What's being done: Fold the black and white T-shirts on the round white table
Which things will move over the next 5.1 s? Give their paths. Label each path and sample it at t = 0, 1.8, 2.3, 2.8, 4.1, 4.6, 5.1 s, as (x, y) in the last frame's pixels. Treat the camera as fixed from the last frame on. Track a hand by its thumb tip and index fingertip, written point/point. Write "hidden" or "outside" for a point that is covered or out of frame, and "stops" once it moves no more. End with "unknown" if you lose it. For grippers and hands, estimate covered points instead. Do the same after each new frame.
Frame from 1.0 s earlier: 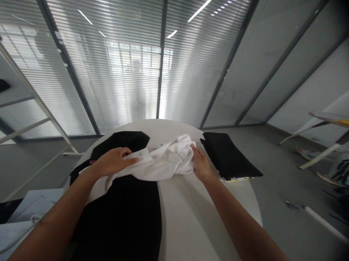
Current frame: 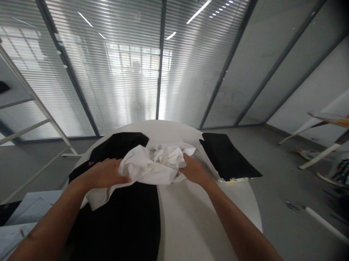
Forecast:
white T-shirt: (150, 167) hidden (163, 175) (161, 180) (153, 176) (152, 181) (152, 194)

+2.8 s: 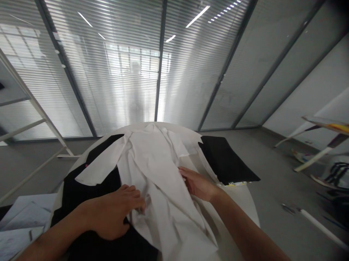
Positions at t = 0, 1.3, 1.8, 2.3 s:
white T-shirt: (159, 185) (151, 181) (150, 185) (150, 199)
left hand: (128, 220)/(140, 215) (90, 193)/(111, 183) unknown
right hand: (178, 174)/(172, 172) (196, 186)/(192, 178) (202, 219)/(196, 220) (197, 185)/(197, 190)

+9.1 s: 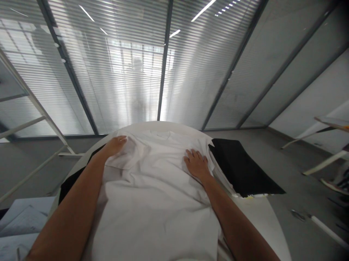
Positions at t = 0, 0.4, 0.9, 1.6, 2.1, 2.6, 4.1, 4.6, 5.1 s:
left hand: (127, 141)/(129, 140) (127, 145)/(127, 139) (129, 146)/(127, 139) (134, 146)/(132, 139) (144, 150)/(144, 142) (144, 151)/(143, 142) unknown
right hand: (186, 158)/(187, 151) (173, 152)/(169, 150) (142, 138)/(139, 136) (141, 163)/(140, 152) (184, 151)/(188, 147) (189, 150)/(192, 148) unknown

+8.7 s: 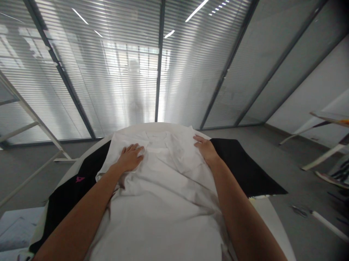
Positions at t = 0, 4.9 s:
white T-shirt: (160, 194) (168, 195)
left hand: (142, 155)/(143, 147) (157, 161)/(154, 150)
right hand: (195, 143)/(192, 136) (192, 156)/(187, 152)

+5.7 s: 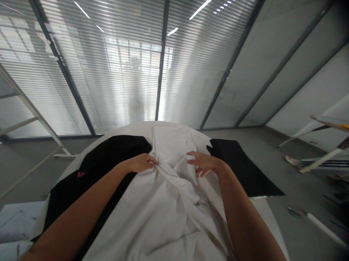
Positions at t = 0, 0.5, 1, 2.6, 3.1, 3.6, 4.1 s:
white T-shirt: (165, 194) (166, 190) (165, 197) (172, 203) (173, 204) (174, 205) (182, 218)
left hand: (153, 166)/(159, 166) (154, 161)/(158, 155) (154, 179)/(156, 168) (147, 192)/(154, 192) (151, 218)/(149, 205) outside outside
right hand: (187, 163)/(188, 155) (190, 155)/(189, 146) (180, 180)/(186, 172) (208, 219)/(192, 187) (189, 214)/(183, 179) (204, 224)/(189, 187) (215, 225)/(195, 195)

